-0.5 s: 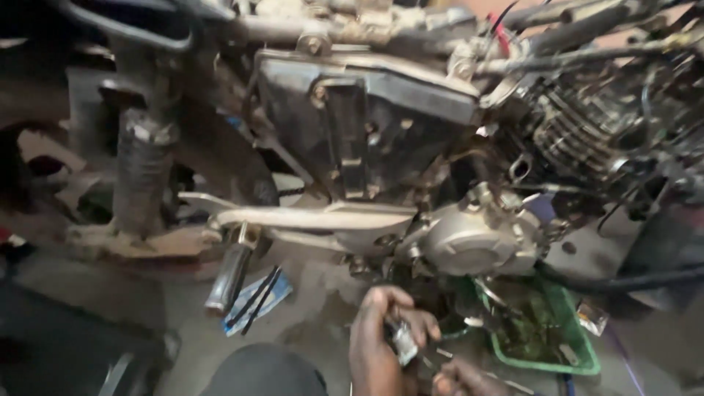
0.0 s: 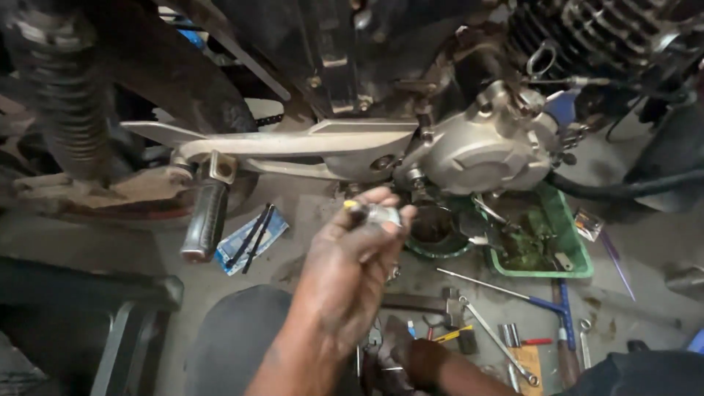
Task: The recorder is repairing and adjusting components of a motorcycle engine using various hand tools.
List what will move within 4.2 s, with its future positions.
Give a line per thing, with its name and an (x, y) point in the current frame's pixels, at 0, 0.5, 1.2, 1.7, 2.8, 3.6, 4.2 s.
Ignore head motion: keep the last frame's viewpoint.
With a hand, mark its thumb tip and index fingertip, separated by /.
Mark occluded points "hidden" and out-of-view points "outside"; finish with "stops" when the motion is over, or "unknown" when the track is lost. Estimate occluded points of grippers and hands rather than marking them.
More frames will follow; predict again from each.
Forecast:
metal cam chain tensioner: (378, 216) (389, 233) (418, 258) (493, 377) (502, 345) (482, 319) (501, 317)
blue and white sealant tube: (412, 332) (422, 324) (436, 311) hidden (544, 331) (536, 351) (551, 330)
left hand: (387, 225)/(381, 192) (395, 247)/(389, 225) (468, 270)/(455, 259) (494, 384)/(515, 353) (493, 362)/(525, 315) (482, 313)/(509, 270) (485, 329)/(483, 279)
right hand: (402, 361)/(402, 359) (392, 338)/(393, 330) (434, 311)/(441, 308) (506, 361)/(500, 330) (547, 339)/(539, 320) (550, 357)/(523, 358) (569, 331)/(528, 314)

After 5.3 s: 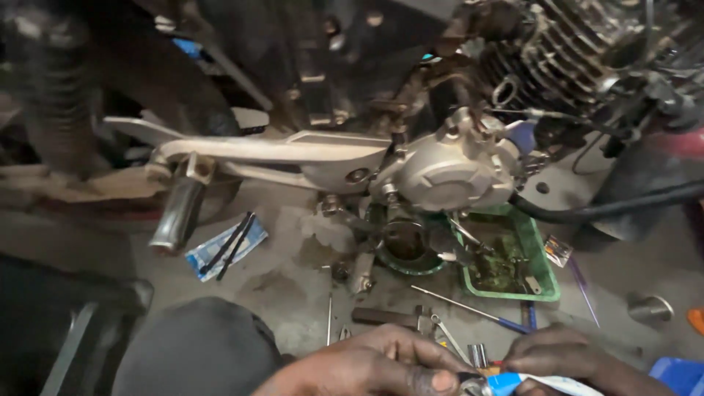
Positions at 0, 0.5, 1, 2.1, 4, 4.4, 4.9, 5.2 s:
metal cam chain tensioner: (470, 387) (452, 385) (450, 389) (459, 386) hidden (458, 388) (459, 384) (463, 384)
blue and white sealant tube: (533, 385) (512, 378) (506, 379) (476, 383) (575, 371) (549, 394) (496, 394) (495, 392)
left hand: (443, 376)/(463, 387) (434, 368)/(454, 388) (432, 367)/(454, 382) (434, 375)/(459, 376) unknown
right hand: (537, 395)/(513, 365) (519, 375)/(505, 364) (519, 364)/(512, 356) outside/(498, 376) (579, 379)/(570, 364) (552, 391)/(536, 361) outside/(507, 371) (504, 381)/(488, 373)

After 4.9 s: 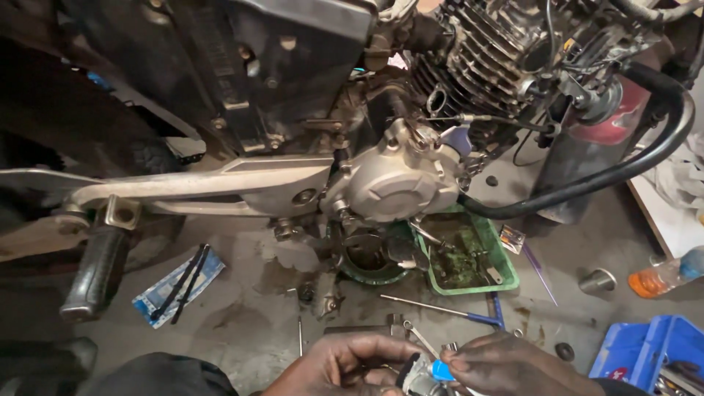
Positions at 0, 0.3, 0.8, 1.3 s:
right hand: (489, 378)/(467, 356) (465, 366)/(451, 361) (493, 373)/(464, 368) (474, 368)/(458, 371)

